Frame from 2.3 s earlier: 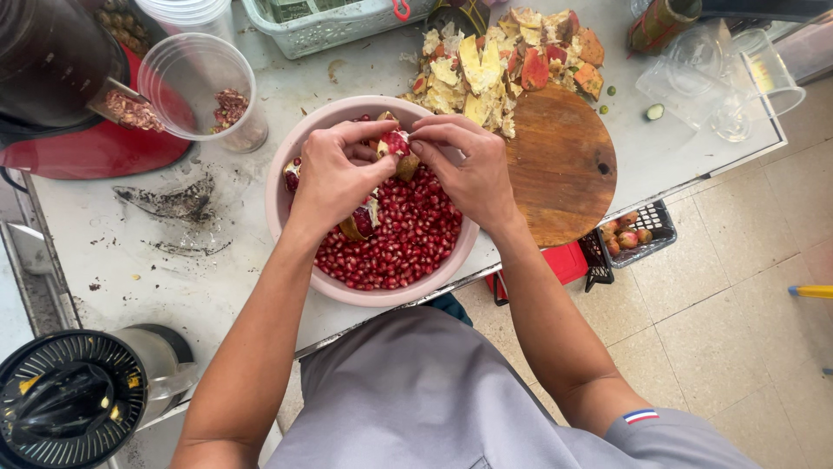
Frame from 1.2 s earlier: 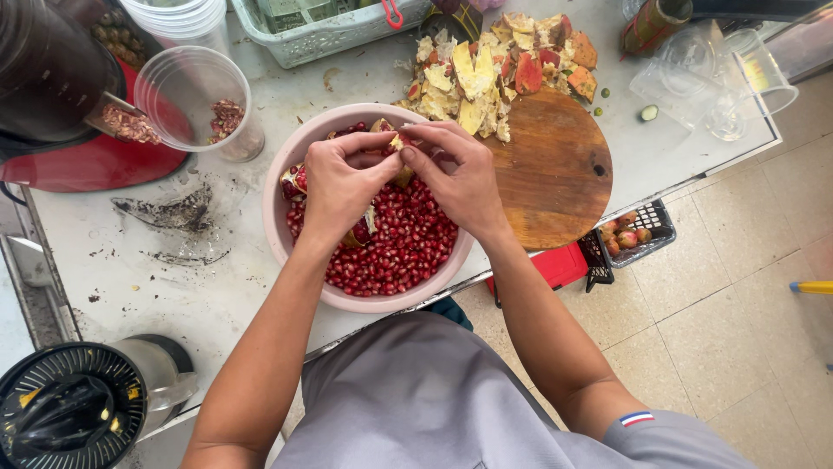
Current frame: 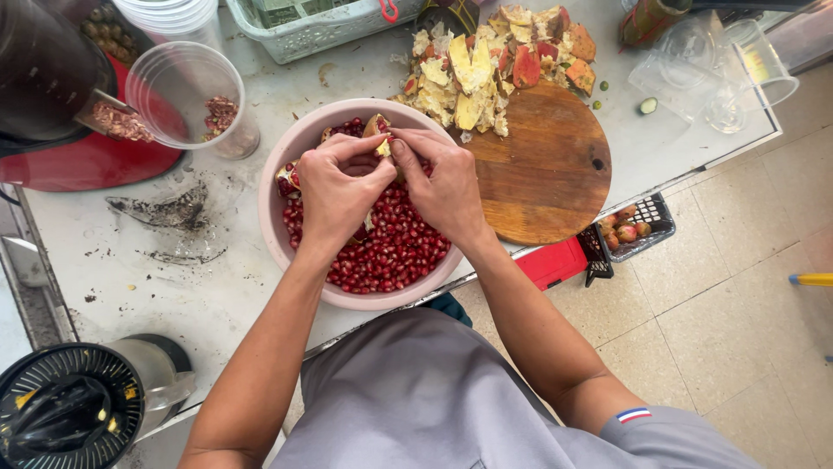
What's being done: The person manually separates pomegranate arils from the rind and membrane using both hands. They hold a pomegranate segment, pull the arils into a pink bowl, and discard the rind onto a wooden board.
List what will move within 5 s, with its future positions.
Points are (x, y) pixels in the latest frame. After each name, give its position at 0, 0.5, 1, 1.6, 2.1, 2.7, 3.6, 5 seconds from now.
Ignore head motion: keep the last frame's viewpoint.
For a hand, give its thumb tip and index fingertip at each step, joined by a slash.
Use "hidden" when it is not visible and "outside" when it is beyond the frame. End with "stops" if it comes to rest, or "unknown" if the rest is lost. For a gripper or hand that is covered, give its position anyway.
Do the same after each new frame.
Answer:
small pomegranate piece with pale membrane: (385, 147) (381, 147) (381, 148) (376, 155) (372, 158) (372, 165) (375, 165) (374, 147)
left hand: (389, 160)/(385, 133) (372, 140)/(381, 139) (383, 159)/(382, 135) (386, 168)/(381, 141) (384, 167)/(383, 146) (377, 174)/(378, 152) (381, 177)/(384, 150) (362, 145)/(374, 137)
right hand: (397, 144)/(394, 127) (402, 148)/(389, 143) (404, 153)/(397, 147) (407, 142)/(392, 144) (392, 155)/(388, 150) (401, 154)/(389, 153) (408, 149)/(399, 148) (410, 141)/(386, 136)

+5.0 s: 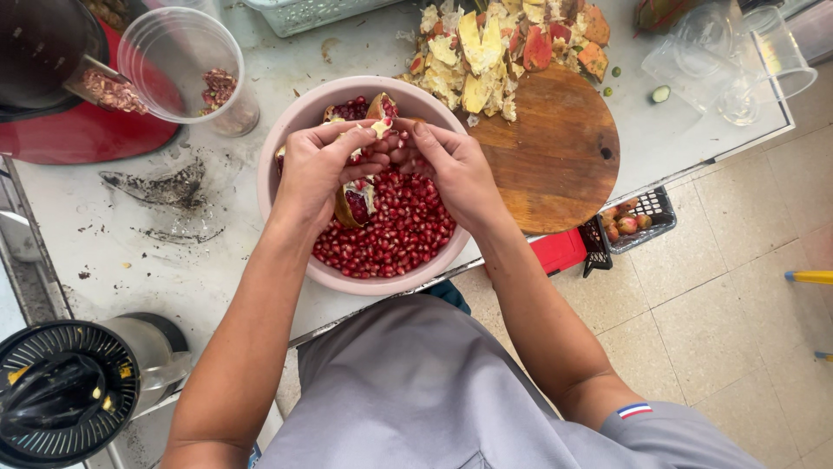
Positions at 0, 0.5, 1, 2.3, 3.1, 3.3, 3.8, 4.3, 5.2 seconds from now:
small pomegranate piece with pale membrane: (379, 132) (374, 136) (371, 140) (368, 137) (368, 134) (366, 133) (371, 146) (364, 140) (363, 135)
left hand: (367, 129)/(379, 122) (378, 147)/(384, 121) (385, 149)/(385, 127) (384, 144)/(384, 126) (375, 133)/(376, 123) (373, 133)/(378, 123) (387, 151)/(392, 134) (383, 139)/(389, 123) (379, 120)/(388, 124)
right hand: (417, 127)/(391, 121) (419, 133)/(409, 120) (402, 141)/(398, 124) (407, 130)/(391, 125) (392, 146)/(381, 127) (401, 133)/(389, 131) (411, 124)/(401, 143) (403, 134)/(398, 133) (413, 125)/(398, 127)

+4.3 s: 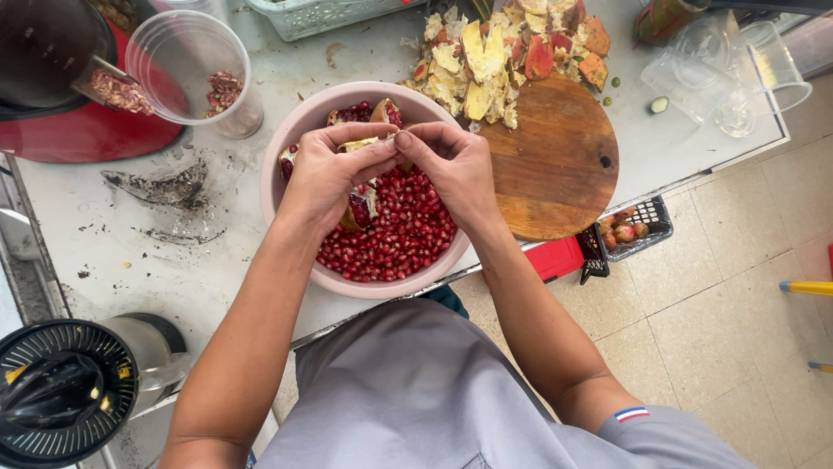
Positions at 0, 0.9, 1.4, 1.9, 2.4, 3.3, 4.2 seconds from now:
left hand: (387, 142)/(393, 128) (384, 124)/(393, 129) (374, 115)/(382, 125) (395, 149)/(396, 129) (400, 147)/(397, 124) (390, 143)/(395, 139) (370, 122)/(375, 96)
right hand: (407, 138)/(402, 137) (417, 129)/(402, 132) (411, 148)/(406, 137) (413, 139)/(408, 134) (416, 135)/(411, 134) (480, 99)/(479, 93) (385, 168)/(380, 126)

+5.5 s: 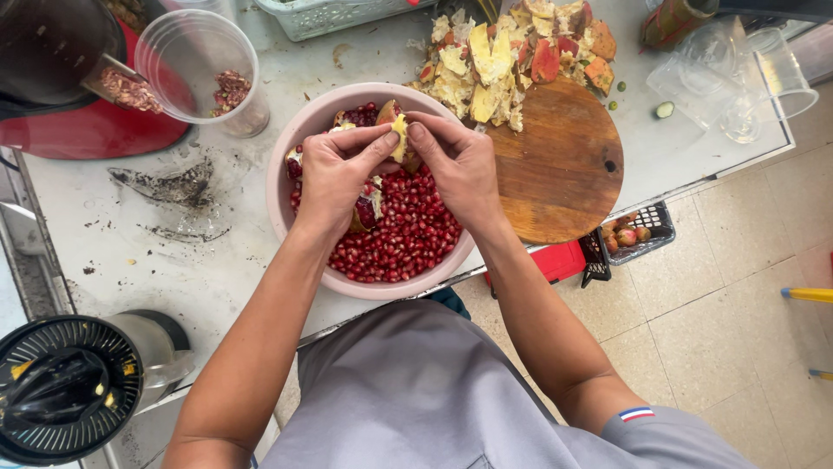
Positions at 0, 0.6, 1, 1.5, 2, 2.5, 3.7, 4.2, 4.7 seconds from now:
small pomegranate piece with pale membrane: (398, 135) (397, 127) (396, 132) (388, 128) (401, 153) (405, 146) hidden hidden hidden
large pomegranate segment with yellow rind: (411, 160) (411, 160) hidden hidden hidden hidden (425, 146) (397, 121) (404, 121)
left hand: (392, 138)/(395, 123) (387, 132)/(392, 116) (393, 138)/(390, 122) (375, 129)/(379, 112) (400, 148)/(397, 141) (390, 132)/(392, 127) (375, 116)/(382, 104) (376, 105)/(378, 94) (379, 71)/(386, 95)
right hand: (412, 132)/(405, 118) (411, 142)/(412, 108) (409, 138)/(406, 120) (411, 139)/(407, 123) (417, 141)/(408, 141) (438, 140)/(426, 129) (437, 147)/(427, 123) (446, 114)/(428, 103) (430, 119)/(414, 121)

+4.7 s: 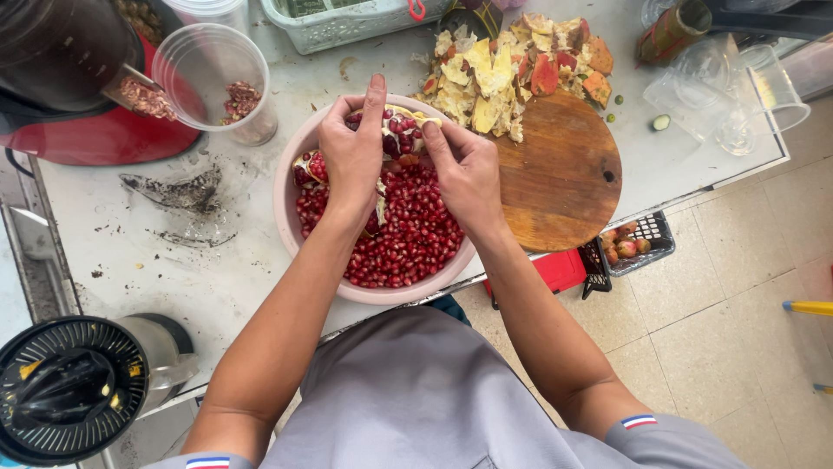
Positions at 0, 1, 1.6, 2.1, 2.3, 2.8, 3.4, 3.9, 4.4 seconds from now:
left hand: (377, 83)/(383, 107) (391, 106)/(391, 113) (394, 122)/(396, 119) (393, 110)/(403, 118) (383, 94)/(401, 106) (405, 115)/(396, 105) (417, 141)/(414, 118) (403, 154)/(404, 129) (404, 153)/(401, 138)
right hand: (426, 130)/(411, 131) (434, 135)/(423, 120) (438, 134)/(428, 107) (431, 143)/(430, 112) (432, 142)/(430, 114) (425, 140)/(422, 119) (429, 134)/(436, 92) (420, 153)/(419, 130) (416, 157)/(418, 137)

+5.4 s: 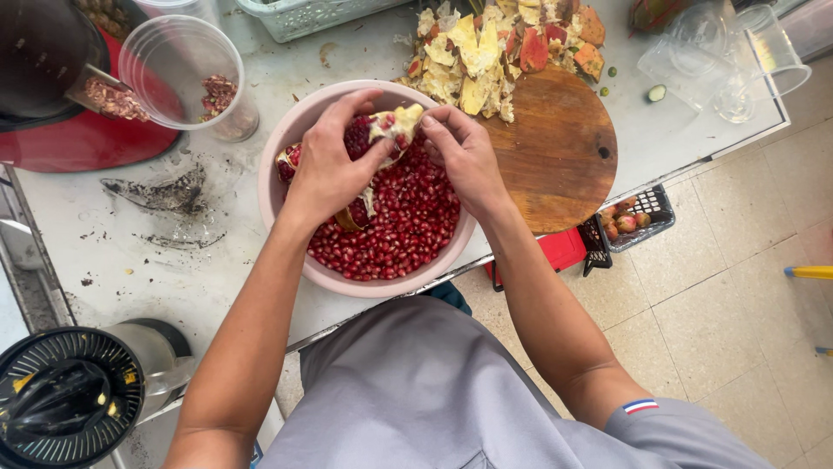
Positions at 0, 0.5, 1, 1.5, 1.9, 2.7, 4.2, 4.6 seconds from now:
large pomegranate segment with yellow rind: (384, 132) (383, 126) (397, 122) (398, 129) (403, 126) (411, 110) (454, 85) (482, 35)
left hand: (396, 144)/(383, 91) (383, 135)/(370, 81) (397, 153)/(397, 77) (398, 157)/(397, 97) (403, 153)/(401, 96) (366, 82)/(391, 94) (392, 112)/(391, 106) (352, 98)/(369, 105)
right hand: (425, 120)/(417, 126) (429, 121)/(415, 109) (431, 123)/(414, 126) (425, 137)/(422, 120) (423, 138)/(420, 109) (420, 110)/(407, 110) (468, 89)/(467, 86) (523, 47)/(532, 20)

